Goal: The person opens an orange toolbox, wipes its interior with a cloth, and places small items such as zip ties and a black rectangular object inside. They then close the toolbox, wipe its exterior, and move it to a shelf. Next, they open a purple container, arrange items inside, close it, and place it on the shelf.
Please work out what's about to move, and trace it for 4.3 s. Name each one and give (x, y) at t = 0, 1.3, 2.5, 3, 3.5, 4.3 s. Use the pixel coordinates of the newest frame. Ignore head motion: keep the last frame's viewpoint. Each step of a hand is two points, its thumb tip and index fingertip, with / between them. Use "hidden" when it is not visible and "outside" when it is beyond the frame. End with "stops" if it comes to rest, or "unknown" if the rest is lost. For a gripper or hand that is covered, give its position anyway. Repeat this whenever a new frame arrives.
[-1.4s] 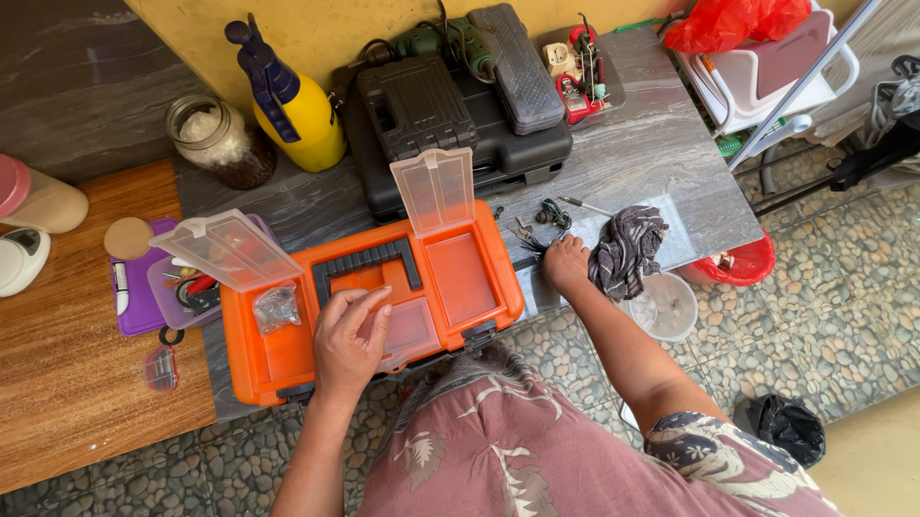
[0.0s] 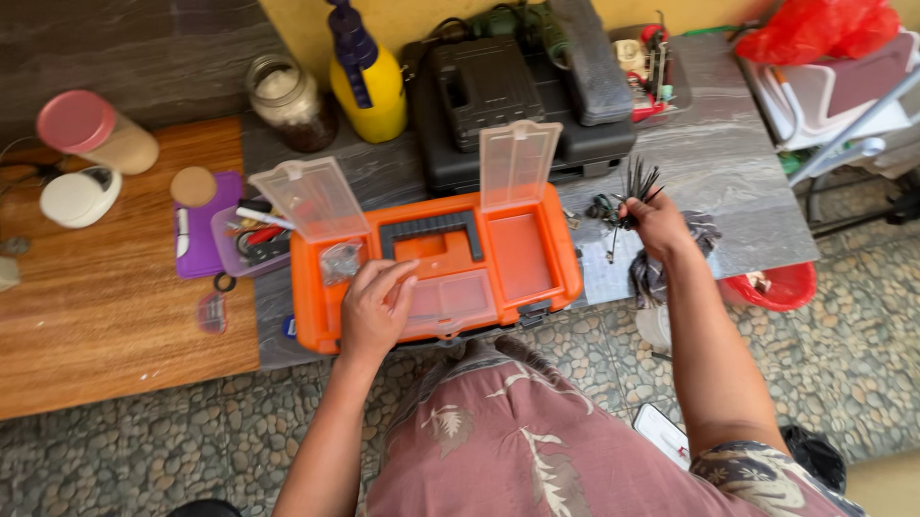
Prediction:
bunch of black zip ties: (634, 190) (426, 308) (453, 302) stops
left hand: (415, 281)/(414, 261) (401, 318)/(392, 305) (459, 325)/(457, 304) (469, 324)/(465, 293) (463, 319)/(458, 297) (443, 331)/(436, 307)
right hand: (629, 197)/(626, 199) (449, 304)/(442, 290) (646, 224)/(645, 223) (617, 245)/(623, 247) (601, 239)/(603, 243) (464, 318)/(457, 300)

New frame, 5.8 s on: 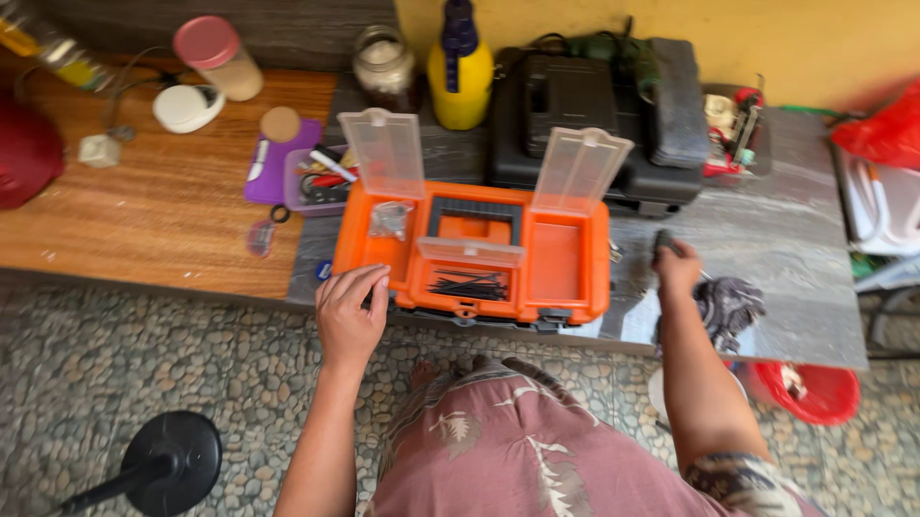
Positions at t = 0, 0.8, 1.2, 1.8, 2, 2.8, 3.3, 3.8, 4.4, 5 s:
coiled dark green wire bundle: (663, 244) (377, 257) (360, 245) (374, 246) (371, 250) (378, 249) stops
flat black rectangular case: hidden (339, 233) (339, 233) (339, 233) (339, 233) (339, 233) (367, 231) (262, 200) (536, 230) (535, 240)
left hand: (383, 280)/(383, 269) (360, 284)/(355, 255) (350, 270)/(352, 251) (363, 262)/(358, 243) (351, 254)/(352, 246) (326, 247)/(320, 235) (379, 238)/(364, 227) (281, 214)/(280, 209) (392, 221)/(353, 173) (351, 214)/(309, 173)
right hand: (660, 239)/(672, 228) (392, 278)/(388, 261) (370, 265)/(370, 257) (390, 275)/(389, 252) (371, 281)/(376, 266) (287, 253)/(271, 244) (324, 259)/(312, 250) (338, 266)/(334, 255) (552, 258)/(571, 236) (548, 278)/(565, 243)

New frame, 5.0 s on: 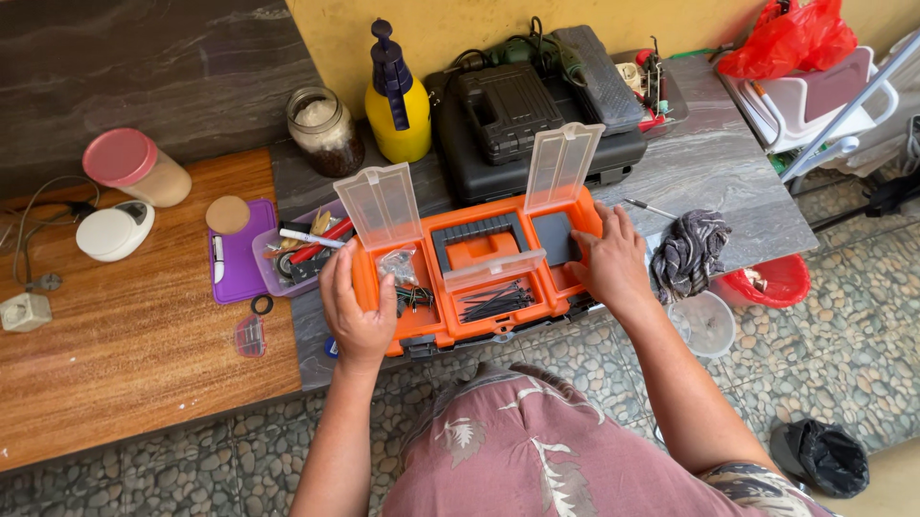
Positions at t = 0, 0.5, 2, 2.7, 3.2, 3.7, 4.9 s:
left hand: (388, 275)/(346, 249) (324, 302)/(275, 280) (359, 292)/(321, 268) (361, 295)/(332, 271) (362, 296)/(336, 269) (353, 298)/(325, 274) (259, 336)/(226, 344)
right hand: (572, 269)/(576, 232) (559, 261)/(581, 229) (589, 248)/(566, 229) (575, 256)/(559, 224) (578, 248)/(566, 220) (579, 268)/(568, 234) (459, 277)/(457, 282)

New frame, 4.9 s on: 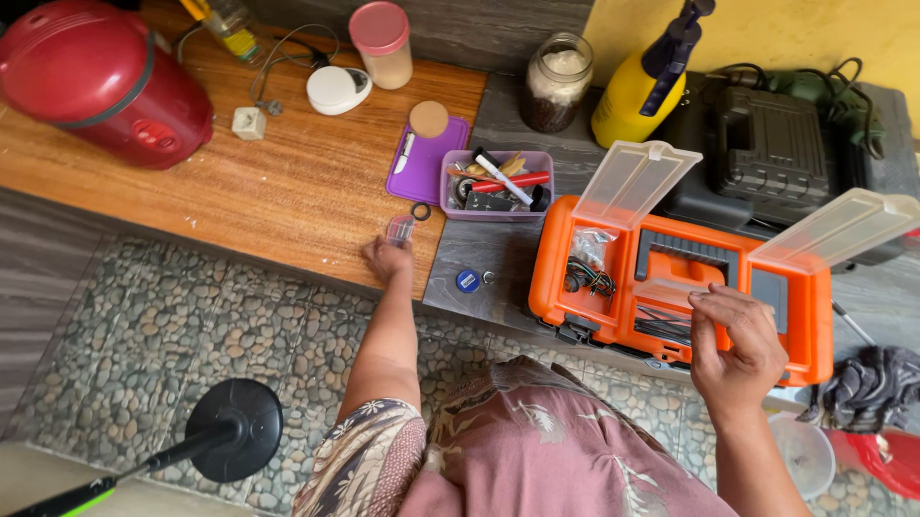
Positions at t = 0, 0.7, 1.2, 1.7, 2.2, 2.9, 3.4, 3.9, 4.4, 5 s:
small red and clear plastic case: (398, 231) (451, 188) (844, 383) (838, 339) (790, 311) (780, 306) stops
left hand: (409, 241)/(380, 233) (454, 205)/(438, 186) (819, 388)/(850, 357) (800, 337)/(834, 305) (700, 320)/(718, 297) (591, 279)/(591, 252) (641, 287)/(649, 260) (679, 294)/(694, 271) (691, 297)/(707, 275) (718, 321)/(732, 300)
right hand: (698, 301)/(697, 305) outside (861, 412)/(883, 369) (838, 356)/(857, 354) (782, 351)/(798, 320) (891, 299)/outside (853, 380)/(858, 347) (779, 389)/(781, 361) (752, 392)/(759, 361) (796, 361)/(795, 346)

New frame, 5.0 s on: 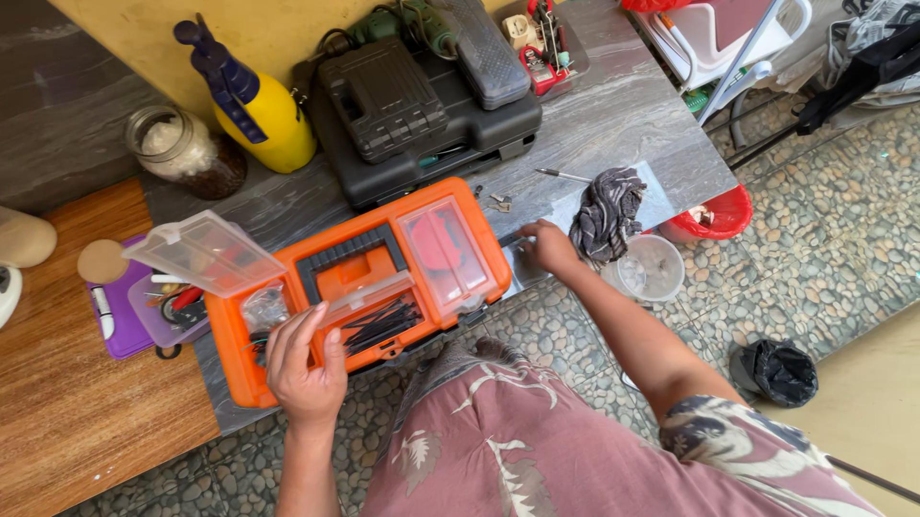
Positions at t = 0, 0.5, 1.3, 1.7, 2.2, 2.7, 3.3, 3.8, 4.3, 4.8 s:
small metal bits and keys: (499, 203) (491, 206) (514, 190) (394, 324) (351, 335) (373, 321) stops
thin flat dark strip: (509, 238) (509, 238) (509, 238) (509, 238) (509, 238) (509, 238) (509, 238) (498, 229) (501, 152) (160, 437)
left hand: (333, 326)/(321, 305) (350, 334)/(333, 313) (320, 334)/(286, 307) (288, 360)/(267, 342) (329, 362)/(319, 348) (311, 329)/(291, 314) (317, 331)/(302, 314) (311, 343)/(288, 324) (258, 385)/(230, 370) (252, 415)/(229, 395)
right hand: (526, 245)/(519, 234) (494, 217)/(496, 202) (497, 188)/(506, 184) (395, 330)/(393, 322) (357, 336)/(341, 315) (461, 325)/(451, 320) (535, 234)/(536, 220) (506, 237)/(501, 229) (512, 165)/(521, 158) (255, 386)/(251, 373)

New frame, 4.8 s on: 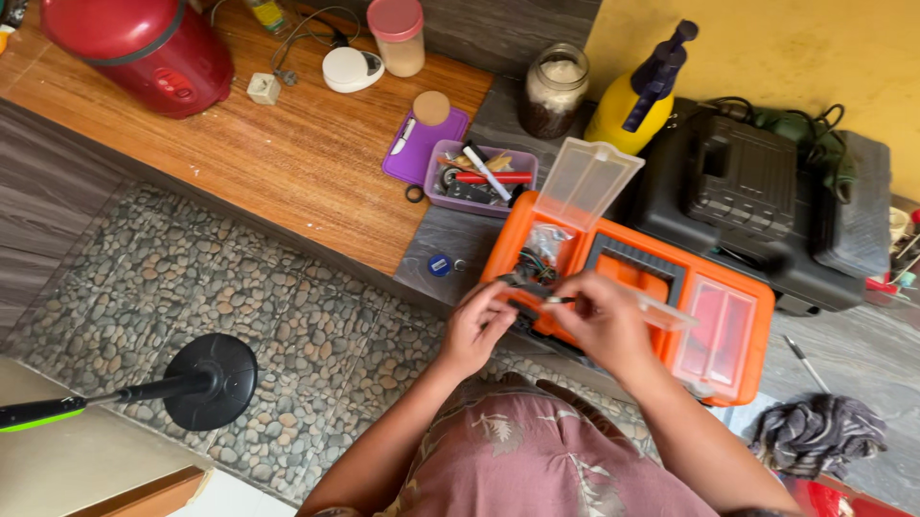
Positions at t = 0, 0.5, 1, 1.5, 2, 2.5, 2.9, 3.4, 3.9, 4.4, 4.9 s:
thin flat dark strip: (529, 289) (427, 235) (430, 218) (444, 174) hidden hidden hidden hidden hidden hidden hidden
round blue keychain: (440, 264) (440, 264) (440, 264) (440, 264) (440, 264) (447, 215) (453, 170) stops
left hand: (507, 314)/(503, 286) (448, 258)/(462, 262) (436, 235)/(447, 240) (444, 189)/(440, 183) (475, 242)/(478, 238) (478, 281)/(486, 268) (465, 173)/(461, 153) (519, 198)/(521, 171) (538, 291)/(538, 284) (508, 246)/(515, 224) (533, 302)/(540, 247)
right hand: (551, 304)/(562, 295) (452, 273)/(455, 266) (443, 265)/(434, 234) (563, 312)/(560, 301) (587, 341)/(585, 327) (585, 347)/(583, 334) (587, 345)/(585, 330) (608, 330)/(611, 317) (622, 214)/(669, 149) (566, 313)/(568, 288) (542, 340)/(551, 319)

